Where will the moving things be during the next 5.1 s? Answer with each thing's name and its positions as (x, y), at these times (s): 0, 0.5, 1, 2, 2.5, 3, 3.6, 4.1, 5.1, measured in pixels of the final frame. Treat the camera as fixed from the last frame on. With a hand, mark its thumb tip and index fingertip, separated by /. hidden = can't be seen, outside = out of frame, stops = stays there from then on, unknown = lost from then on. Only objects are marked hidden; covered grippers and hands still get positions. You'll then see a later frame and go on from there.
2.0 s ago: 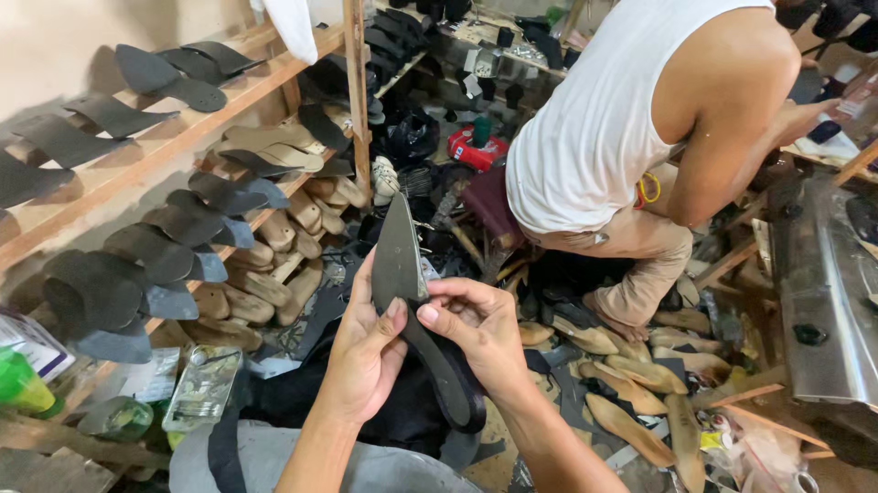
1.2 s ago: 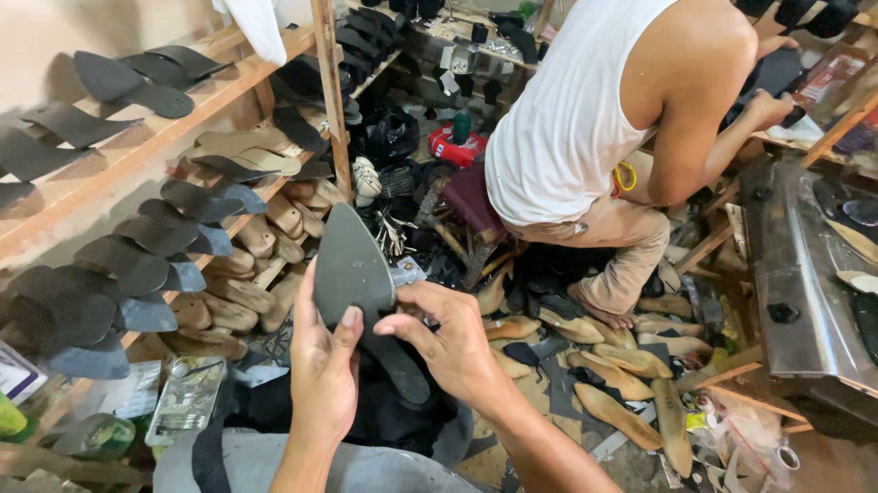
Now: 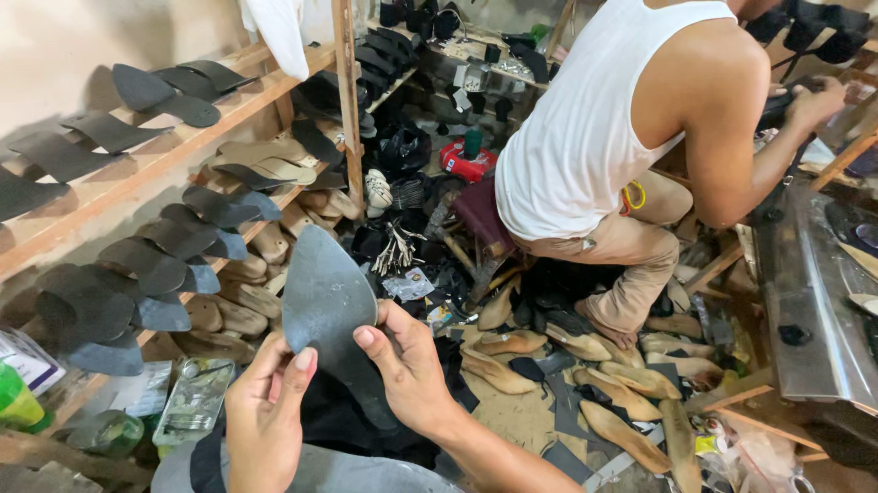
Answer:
black pointed shoe insole: (336, 318) (337, 322) (336, 326) (318, 354) (317, 364) (313, 364) (298, 359) (240, 364) outside
left hand: (313, 350)/(320, 335) (308, 351)/(311, 339) (287, 352)/(315, 341) (285, 365)/(286, 352) (279, 361)/(285, 352) (276, 384)/(291, 366) (273, 396)/(287, 370) (230, 384)/(238, 362) outside
right hand: (357, 325)/(364, 338) (358, 319)/(366, 339) (359, 315)/(368, 338) (336, 349)/(351, 369) (326, 353)/(350, 374) (324, 354)/(342, 369) (312, 351)/(330, 368) (248, 327)/(252, 348) outside

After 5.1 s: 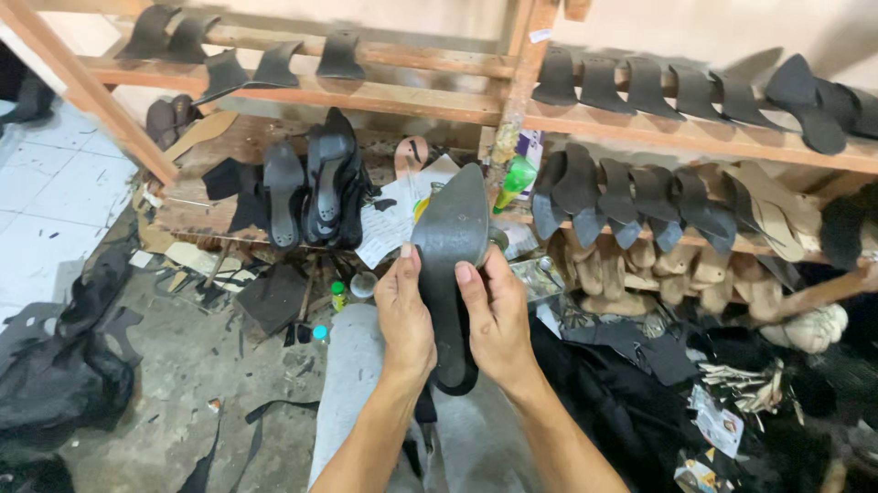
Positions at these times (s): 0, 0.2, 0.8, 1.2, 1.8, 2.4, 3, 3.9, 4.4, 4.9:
black pointed shoe insole: (450, 274) (434, 275) (365, 258) (351, 271) (355, 300) (263, 251) (257, 180) stops
black fabric strip: (425, 404) (425, 404) (425, 404) (425, 404) (425, 404) (419, 348) (414, 337) (403, 328) (404, 232) (431, 221)
left hand: (406, 253)/(432, 272) (394, 268)/(422, 272) (358, 280)/(350, 240) (357, 273)/(371, 265) (341, 267)/(362, 262) (289, 273)/(258, 260) (320, 199)/(303, 181) (386, 333)/(393, 337) (387, 227)/(394, 219) (325, 61)/(324, 56)
right hand: (468, 269)/(466, 275) (454, 251)/(460, 272) (409, 312)/(395, 295) (390, 347)/(384, 312) (400, 351)/(395, 345) (431, 312)/(425, 308) (429, 311)/(422, 303) (436, 339)/(440, 327) (413, 248)/(417, 250) (434, 232)/(448, 222)

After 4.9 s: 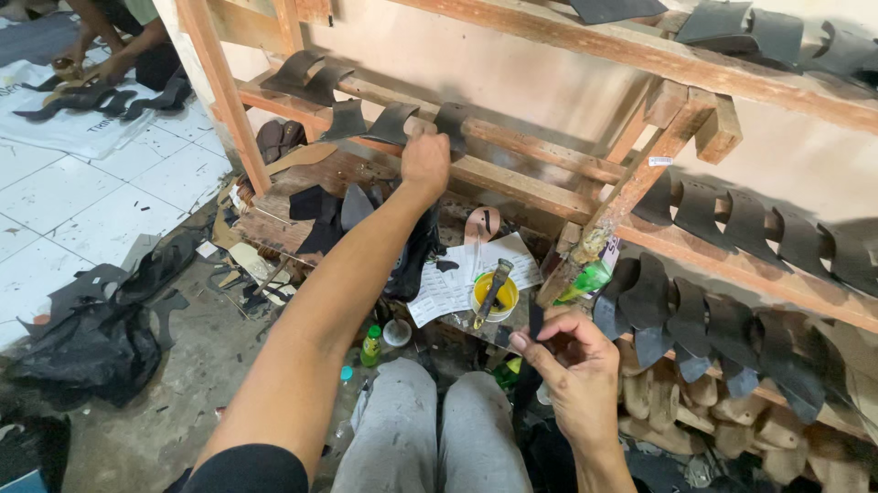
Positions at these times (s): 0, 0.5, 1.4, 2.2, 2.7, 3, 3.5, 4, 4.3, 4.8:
black pointed shoe insole: (451, 126) (432, 240) (361, 372) (404, 391) (412, 395) (413, 401) (419, 392) (456, 401) (482, 408) (482, 408)
black fabric strip: (532, 342) (569, 331) (505, 410) (477, 390) (460, 417) (455, 427) (487, 394) (450, 355) (429, 398) (544, 370)
left hand: (445, 142)/(445, 137) (390, 239)/(407, 227) (341, 351)/(340, 334) (392, 355)/(395, 328) (398, 356)/(397, 323) (399, 358)/(403, 325) (419, 365)/(406, 336) (423, 337)/(433, 332) (370, 327)/(379, 324) (542, 369)/(546, 365)
right hand: (519, 341)/(538, 336) (570, 345)/(573, 330) (501, 342)/(502, 317) (461, 392)/(466, 367) (449, 426)/(454, 403) (443, 436)/(447, 409) (479, 411)/(490, 387) (439, 354)/(444, 325) (487, 344)/(481, 332) (580, 492)/(573, 491)

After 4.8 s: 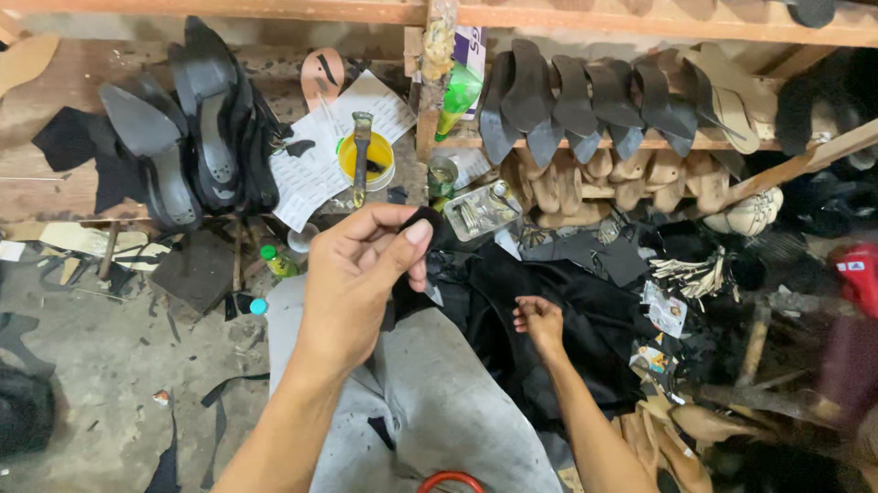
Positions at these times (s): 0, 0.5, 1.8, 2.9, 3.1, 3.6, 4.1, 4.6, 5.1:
black pointed shoe insole: (357, 320) (357, 320) (357, 320) (357, 320) (357, 320) (366, 309) (333, 329) (311, 338) (311, 341)
black fabric strip: (423, 233) (425, 238) (393, 329) (412, 356) (410, 361) (539, 213) (398, 307) (371, 349) (374, 354)
red-handled scissors: (450, 482) hidden (456, 365) hidden hidden hidden hidden hidden hidden
left hand: (420, 234)/(424, 225) (442, 235)/(442, 222) (407, 285)/(412, 282) (387, 354)/(376, 343) (432, 375)/(426, 357) (373, 329)/(340, 274) (308, 316)/(290, 282) (305, 317)/(276, 277) (300, 317)/(276, 277)
right hand: (521, 299)/(515, 300) (470, 451)/(465, 446) (462, 380)/(453, 372) (433, 426)/(431, 373) (433, 352)/(423, 328) (543, 227)/(557, 184) (388, 332)/(386, 296) (351, 347)/(343, 326) (346, 344)/(337, 328)

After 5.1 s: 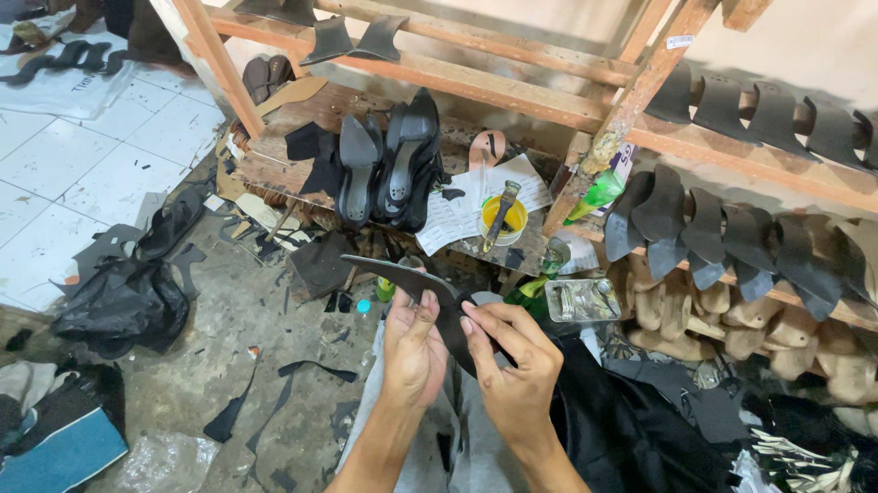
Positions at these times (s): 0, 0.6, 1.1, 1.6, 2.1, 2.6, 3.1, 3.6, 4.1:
black pointed shoe insole: (442, 312) (445, 325) (415, 306) (409, 291) (413, 272) (380, 257) (368, 270) (454, 368) (441, 366)
black fabric strip: (487, 336) (497, 326) (476, 317) (469, 318) (477, 311) (469, 309) (471, 307) (501, 281) (491, 286)
left hand: (432, 299)/(424, 266) (442, 310)/(427, 285) (402, 274)/(437, 255) (399, 259)/(429, 242) (415, 258)/(449, 260) (377, 232)/(405, 239) (357, 247)/(381, 243) (447, 326)/(473, 322) (443, 310)/(446, 299)
right hand: (470, 321)/(470, 305) (467, 318)/(480, 308) (466, 327)/(466, 304) (470, 331)/(463, 308) (457, 320)/(457, 298) (484, 336)/(477, 312) (467, 332)/(471, 304) (513, 301)/(503, 278) (524, 321)/(515, 294)

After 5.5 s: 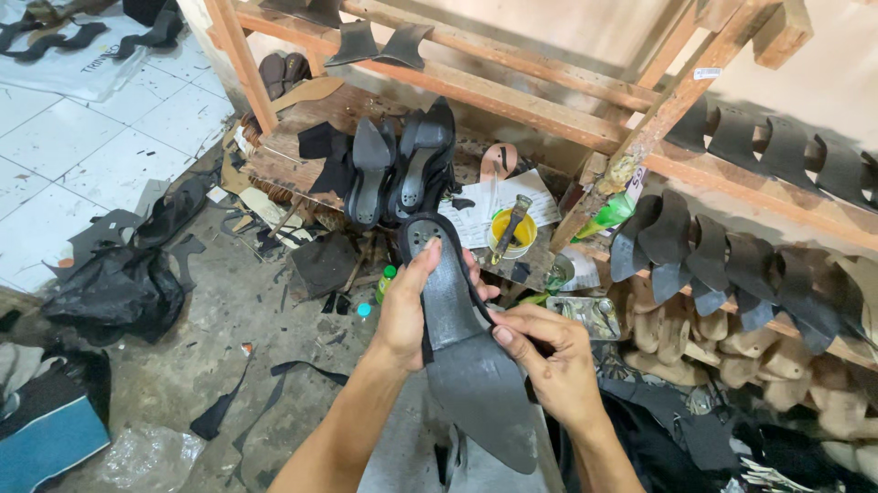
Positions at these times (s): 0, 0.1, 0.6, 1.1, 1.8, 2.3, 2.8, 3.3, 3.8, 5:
black pointed shoe insole: (460, 336) (462, 335) (468, 335) (469, 329) (447, 330) (459, 341) (440, 354) (412, 324) (406, 285) (542, 282)
black fabric strip: (487, 315) (488, 315) (493, 317) (497, 318) (493, 327) (529, 338) (506, 325) (447, 302) (433, 277) (605, 261)
left hand: (429, 244)/(466, 260) (434, 242)/(471, 261) (444, 248)/(478, 258) (459, 273)/(493, 262) (425, 255)/(455, 282) (448, 304)/(463, 294) (485, 322)/(502, 317) (429, 296)/(433, 310) (410, 298)/(415, 264) (539, 338)/(588, 276)
right hand: (496, 334)/(491, 316) (498, 334)/(495, 318) (504, 334)/(498, 317) (492, 337)/(494, 322) (505, 339)/(498, 336) (501, 351)/(495, 323) (529, 330)/(502, 306) outside/(474, 481) unknown

